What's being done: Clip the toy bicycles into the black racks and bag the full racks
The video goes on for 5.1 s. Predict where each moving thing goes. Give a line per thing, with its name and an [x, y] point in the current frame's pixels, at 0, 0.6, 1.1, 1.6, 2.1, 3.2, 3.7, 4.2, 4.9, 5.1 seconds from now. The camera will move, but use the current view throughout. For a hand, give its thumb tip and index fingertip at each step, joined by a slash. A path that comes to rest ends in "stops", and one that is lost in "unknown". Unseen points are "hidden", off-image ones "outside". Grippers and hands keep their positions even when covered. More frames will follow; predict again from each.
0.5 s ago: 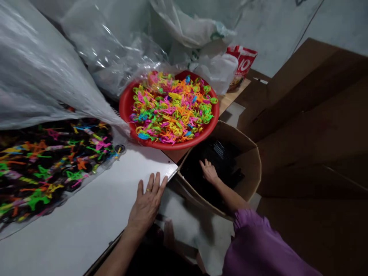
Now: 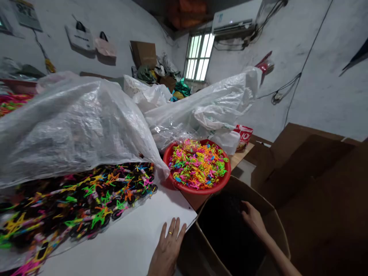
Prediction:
left hand: [169, 249]/[185, 226] outside outside outside outside outside unknown
right hand: [244, 210]/[239, 201] outside [113, 185]/[115, 185] outside outside outside outside outside outside outside

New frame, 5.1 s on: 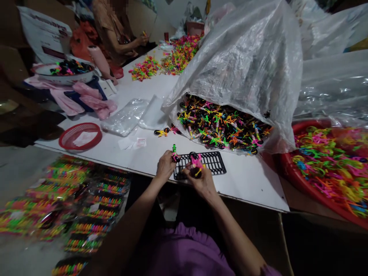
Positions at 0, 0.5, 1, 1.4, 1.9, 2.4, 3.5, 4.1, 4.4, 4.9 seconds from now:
green and pink toy bicycle: [175, 154] [175, 154] [175, 151] [178, 151] [178, 150] [177, 149] [185, 142] stops
pink and yellow toy bicycle: [196, 165] [185, 170] [191, 166] [183, 168] [179, 168] hidden [175, 175] stops
left hand: [177, 157]/[177, 160] [173, 159]/[171, 153] [175, 159]/[175, 148] [176, 161]/[177, 149] [173, 163]/[177, 150] [177, 159]/[174, 148] [163, 146]/[162, 141] [177, 153]/[179, 155] [178, 154]/[181, 154] [179, 155]/[183, 153]
right hand: [185, 172]/[185, 169] [179, 174]/[179, 173] [182, 170]/[182, 168] [179, 175]/[177, 174] [180, 178]/[176, 174] [175, 175]/[173, 170] [193, 115]/[192, 115] [195, 154]/[194, 153] [192, 152]/[193, 154] [185, 161]/[184, 157]

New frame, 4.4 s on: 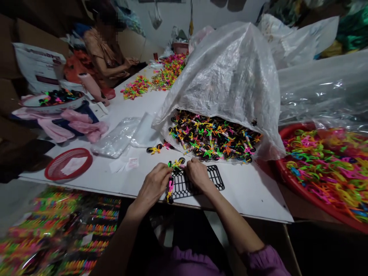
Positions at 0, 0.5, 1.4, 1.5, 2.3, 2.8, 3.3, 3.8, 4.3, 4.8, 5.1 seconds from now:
black plastic rack: [197, 182] [199, 182] [190, 195] [194, 194] [197, 193] [194, 192] [191, 192] [188, 189] [189, 179] stops
yellow toy bicycle: [178, 163] [184, 168] [164, 172] stops
green and orange toy bicycle: hidden hidden hidden hidden hidden hidden hidden [186, 145] [184, 177] [173, 192] [171, 187]
left hand: [170, 173]/[174, 172] [172, 173]/[176, 171] [174, 184]/[178, 182] [174, 185]/[179, 180] [172, 179]/[176, 172] [169, 183]/[173, 179] [165, 189]/[169, 187] [164, 181]/[167, 180] [164, 184]/[166, 178] [164, 199]/[172, 195] [170, 199]/[174, 196]
right hand: [187, 167]/[188, 168] [179, 178]/[178, 174] [184, 164]/[181, 162] [188, 150]/[185, 149] [174, 182]/[175, 182] [180, 175]/[179, 171] [184, 175]/[182, 174] [185, 151]/[186, 151] [178, 184]/[181, 182] [178, 197]/[172, 196] [174, 198]/[173, 196]

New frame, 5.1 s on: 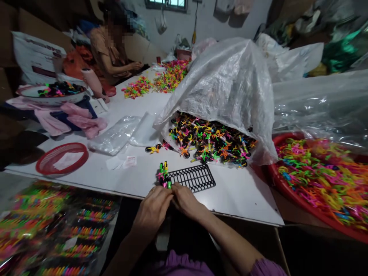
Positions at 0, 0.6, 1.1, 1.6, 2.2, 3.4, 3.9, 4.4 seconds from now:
black plastic rack: [189, 180] [187, 183] [188, 182] [188, 183] [190, 185] [184, 188] stops
green and orange toy bicycle: [169, 186] [164, 196] [164, 196] [164, 196] [164, 196] [164, 196] [164, 196] hidden
orange and pink toy bicycle: hidden [174, 155] [178, 164] [174, 166] [170, 172] [167, 173] stops
left hand: [170, 196]/[174, 192] [167, 191]/[170, 190] [169, 172]/[171, 171] [173, 170]/[167, 172] [170, 174]/[172, 170] unknown
right hand: [172, 196]/[171, 195] [181, 160]/[183, 160] [173, 173]/[172, 173] [176, 173]/[176, 173] [172, 177]/[169, 174] [183, 149]/[183, 147] [185, 151]/[187, 151] [187, 157]/[189, 157]

